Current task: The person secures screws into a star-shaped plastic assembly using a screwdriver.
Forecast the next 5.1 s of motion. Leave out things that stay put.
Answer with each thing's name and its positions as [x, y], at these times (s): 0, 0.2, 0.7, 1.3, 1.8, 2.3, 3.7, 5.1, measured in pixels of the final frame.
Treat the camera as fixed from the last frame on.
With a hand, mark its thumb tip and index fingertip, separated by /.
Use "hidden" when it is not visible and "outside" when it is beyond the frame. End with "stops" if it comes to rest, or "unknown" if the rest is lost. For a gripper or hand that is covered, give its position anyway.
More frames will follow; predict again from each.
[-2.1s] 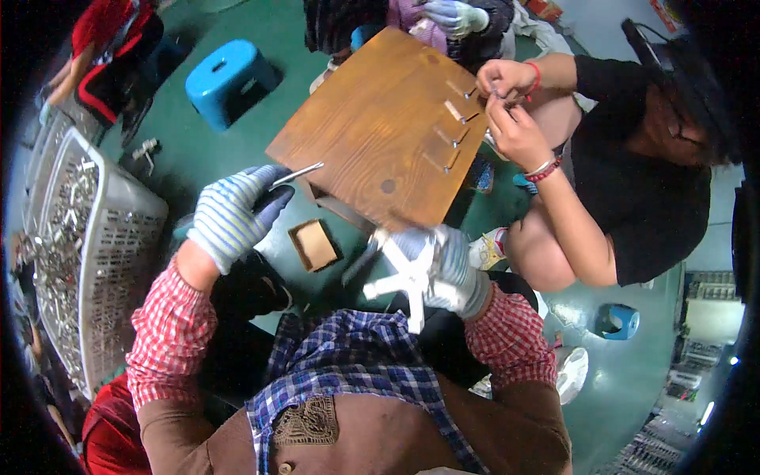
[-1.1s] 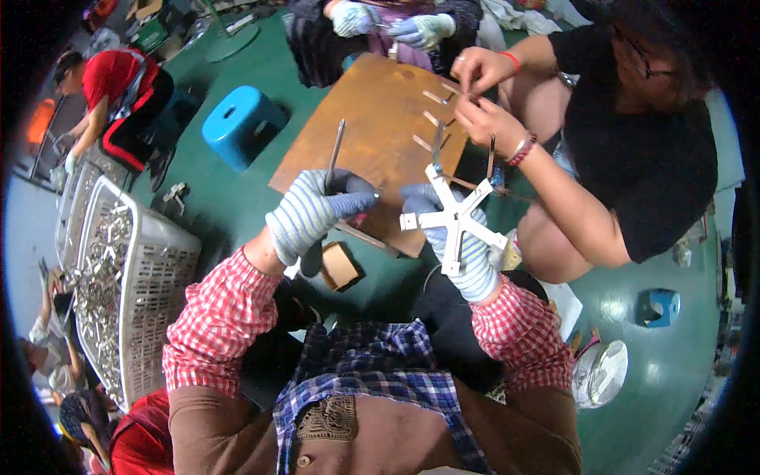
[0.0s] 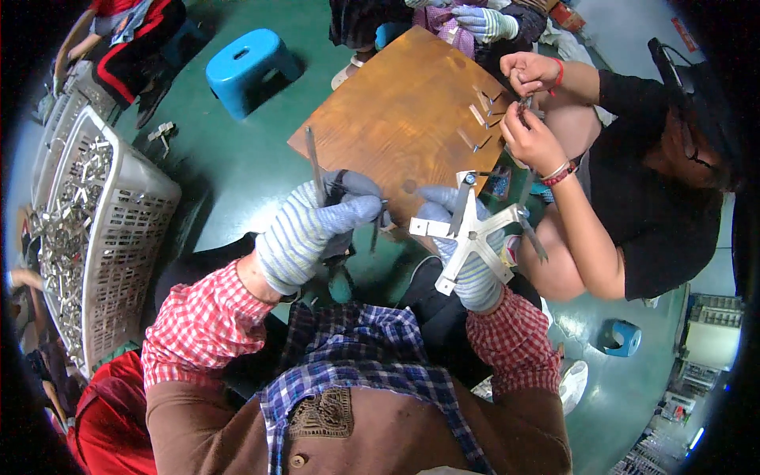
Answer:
green-handled screwdriver: [325, 214] [328, 227] [331, 228] [332, 228] [332, 233] [331, 244] [290, 219] [307, 293]
white star-shaped plastic assembly: [470, 234] [466, 245] [454, 251] [452, 253] [449, 263] [441, 263] [436, 239] [464, 235]
bent metal clip with screw: [381, 217] [385, 239] [391, 240] [393, 241] [390, 249] [378, 267] [371, 249] [435, 208]
left hand: [376, 208]/[377, 207] [377, 230]/[376, 227] [384, 237]/[388, 229] [382, 238]/[386, 228] [381, 244]/[382, 237] [376, 268]/[371, 254] [339, 227]/[342, 218] [304, 310]/[333, 266]
right hand: [453, 207]/[423, 191] [479, 199]/[428, 190] [469, 204]/[423, 188] [433, 229]/[434, 209] [426, 232]/[435, 218] [437, 240]/[409, 225] [432, 239]/[397, 222] [488, 189]/[443, 176]

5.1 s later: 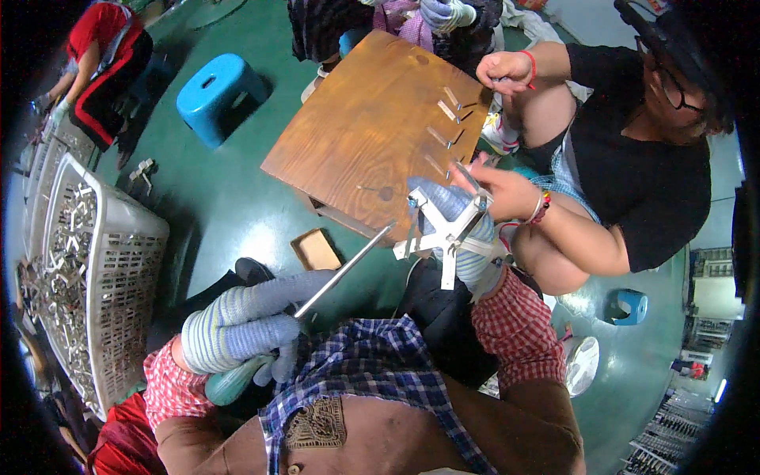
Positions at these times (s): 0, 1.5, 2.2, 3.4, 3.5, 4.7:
green-handled screwdriver: [297, 316] [302, 286] [303, 285] [281, 277] [279, 277] [419, 193]
white star-shaped plastic assembly: [448, 235] [435, 246] [425, 269] [434, 250] [432, 251] [399, 325]
bent metal clip with screw: [412, 214] [393, 221] [390, 246] [394, 252] [392, 253] [338, 310]
left hand: [295, 333]/[320, 285] [300, 293]/[323, 267] [298, 293]/[325, 273] [290, 279]/[317, 256] [291, 280]/[317, 258] [428, 190]/[430, 182]
right hand: [465, 185]/[419, 179] [417, 232]/[403, 194] [414, 255]/[422, 245] [437, 257]/[433, 238] [437, 260]/[431, 240] [383, 317]/[376, 293]

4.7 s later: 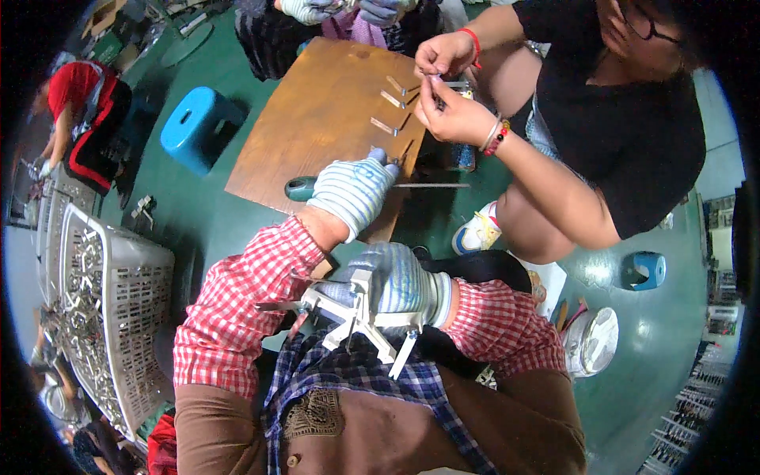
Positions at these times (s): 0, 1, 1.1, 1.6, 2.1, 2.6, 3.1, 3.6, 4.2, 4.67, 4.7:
green-handled screwdriver: [374, 186] [282, 236] [280, 237] [271, 239] [256, 240] [247, 245] [260, 246] [268, 250] [275, 258] [289, 272] [285, 272]
white star-shaped plastic assembly: [359, 318] [381, 244] [383, 243] [385, 230] [378, 222] [386, 253] [386, 264] [391, 274] [404, 286] [396, 264] [392, 263]
bent metal clip with screw: [297, 309] [369, 192] [374, 189] [386, 175] [360, 162] [392, 198] [393, 217] [397, 244] [370, 239] [353, 236] [351, 235]
bent metal clip with screw: [399, 157] [321, 232] [325, 229] [309, 235] [306, 252] [297, 258] [308, 262] [312, 266] [314, 287] [318, 304] [316, 303]
left hand: [381, 181]/[385, 173] [311, 244]/[316, 238] [309, 242]/[316, 236] [310, 248]/[319, 235] [295, 245]/[301, 237] [283, 254]/[293, 244] [296, 259]/[300, 255] [301, 264]/[311, 259] [307, 278]/[307, 271] [318, 298]/[317, 288] [316, 297]/[316, 287]
right hand: [341, 312]/[332, 289] [351, 229]/[333, 210] [350, 229]/[333, 209] [333, 250]/[323, 228] [335, 246]/[324, 226] [355, 242]/[339, 225] [346, 261]/[344, 243] [360, 276]/[354, 252] [375, 270]/[373, 242] [377, 296]/[360, 274] [373, 295]/[356, 275]

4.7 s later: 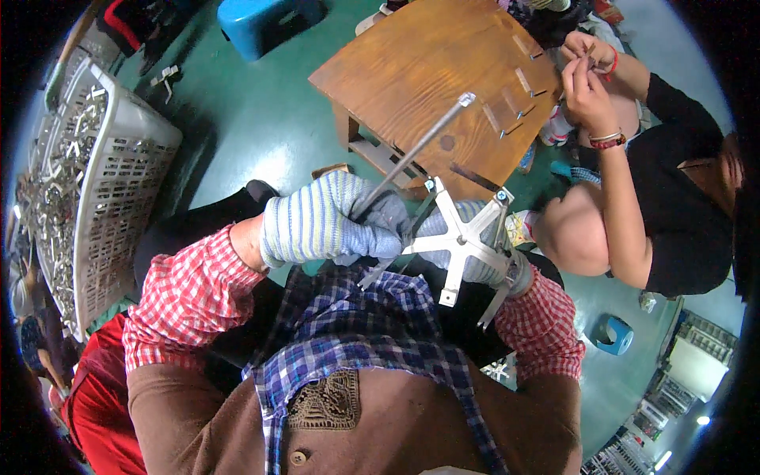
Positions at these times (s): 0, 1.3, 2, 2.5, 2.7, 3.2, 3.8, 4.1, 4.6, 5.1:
green-handled screwdriver: [360, 210] [353, 259] [358, 263] [350, 259] [341, 255] [337, 220] [322, 225] [308, 221] [297, 216] [296, 158]
white star-shaped plastic assembly: [461, 240] [497, 219] [500, 222] [501, 220] [500, 229] [483, 237] [470, 250] [471, 244] [465, 233] [513, 225]
bent metal clip with screw: [429, 192] [532, 202] [530, 212] [527, 220] [514, 225] [485, 232] [469, 237] [465, 205] [446, 186] [534, 167]
bent metal clip with screw: [388, 261] [461, 177] [465, 179] [465, 184] [459, 186] [443, 189] [436, 211] [430, 211] [418, 229] [461, 182]
left hand: [392, 255]/[390, 241] [363, 265]/[394, 253] [362, 271]/[392, 252] [354, 266]/[381, 244] [345, 261]/[372, 231] [331, 232]/[360, 214] [319, 240]/[353, 209] [320, 231]/[348, 201] [324, 226]/[349, 202] [314, 171]/[325, 145]
right hand: [429, 266]/[416, 236] [467, 191]/[468, 155] [462, 196]/[472, 155] [474, 196]/[476, 156] [480, 199]/[477, 157] [476, 206]/[470, 167] [466, 233]/[463, 199] [455, 244]/[449, 219] [468, 235]/[451, 217] [482, 227]/[472, 188]

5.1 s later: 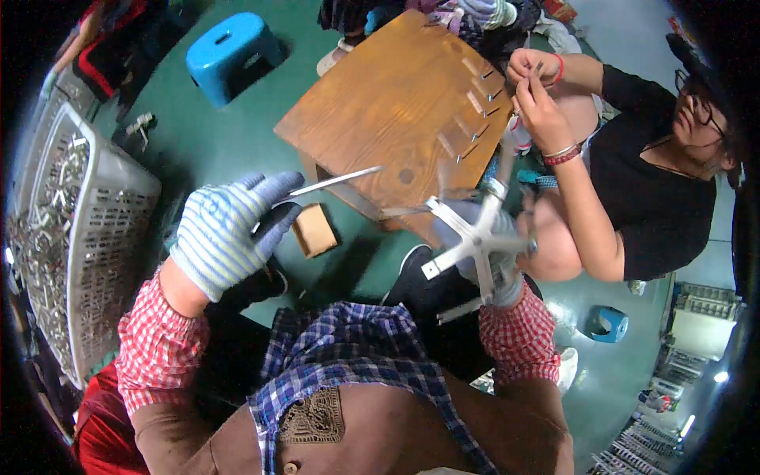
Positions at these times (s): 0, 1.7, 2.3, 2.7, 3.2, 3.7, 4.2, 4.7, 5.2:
green-handled screwdriver: [271, 203] [419, 116] [359, 145] [319, 170] [304, 167] [320, 188] [327, 192] [327, 204] [318, 216]
white star-shaped plastic assembly: [479, 241] [483, 228] [477, 191] [449, 177] [457, 211] [449, 221] [449, 237] [450, 257] [438, 251]
bent metal clip with screw: [454, 152] [440, 177] [426, 173] [391, 167] [382, 179] [388, 220] [394, 226] [386, 244] [367, 260]
left hand: [289, 214]/[296, 189] [449, 149]/[438, 149] [405, 161]/[405, 158] [378, 157]/[373, 137] [364, 162]/[369, 160] [375, 208]/[376, 201] [385, 214]/[386, 205] [384, 237]/[382, 227] [368, 255]/[359, 241]
right hand: [450, 247]/[437, 212] [438, 211]/[460, 175] [426, 194]/[432, 145] [432, 189]/[391, 148] [430, 193]/[412, 155] [408, 208]/[405, 172] [447, 215]/[427, 180] [453, 219]/[431, 197] [470, 207]/[405, 198]

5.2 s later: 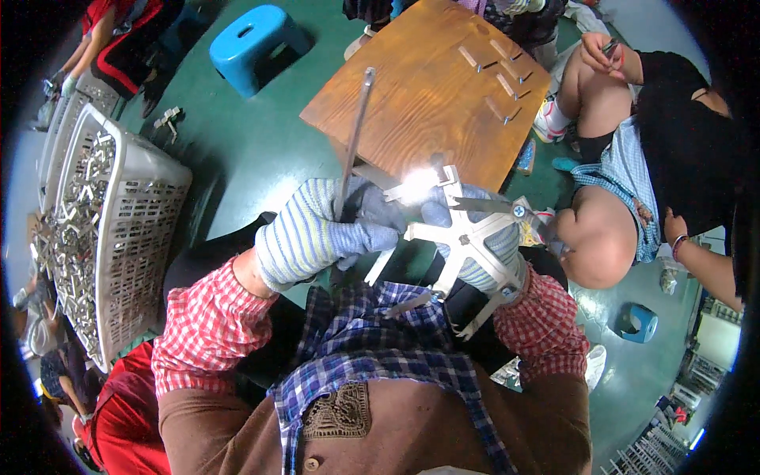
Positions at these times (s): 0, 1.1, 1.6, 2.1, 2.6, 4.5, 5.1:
green-handled screwdriver: [340, 204] [308, 207] [314, 200] [316, 207] [308, 222] [312, 204] [317, 204]
white star-shaped plastic assembly: [463, 239] [406, 243] [410, 239] [413, 232] [405, 222] [399, 233] [401, 245]
bent metal clip with screw: [388, 248] [350, 210] [361, 206] [371, 208] [364, 217] [361, 224] [372, 211]
left hand: [390, 242]/[381, 229] [357, 228]/[348, 215] [365, 226]/[352, 212] [365, 230]/[355, 220] [360, 223]/[350, 214] [366, 219]/[356, 214] [368, 219]/[360, 210]
right hand: [495, 193]/[428, 184] [400, 216]/[401, 205] [401, 221]/[410, 208] [398, 220]/[408, 205] [390, 218]/[404, 204] [398, 225]/[403, 219] [396, 238]/[405, 219]

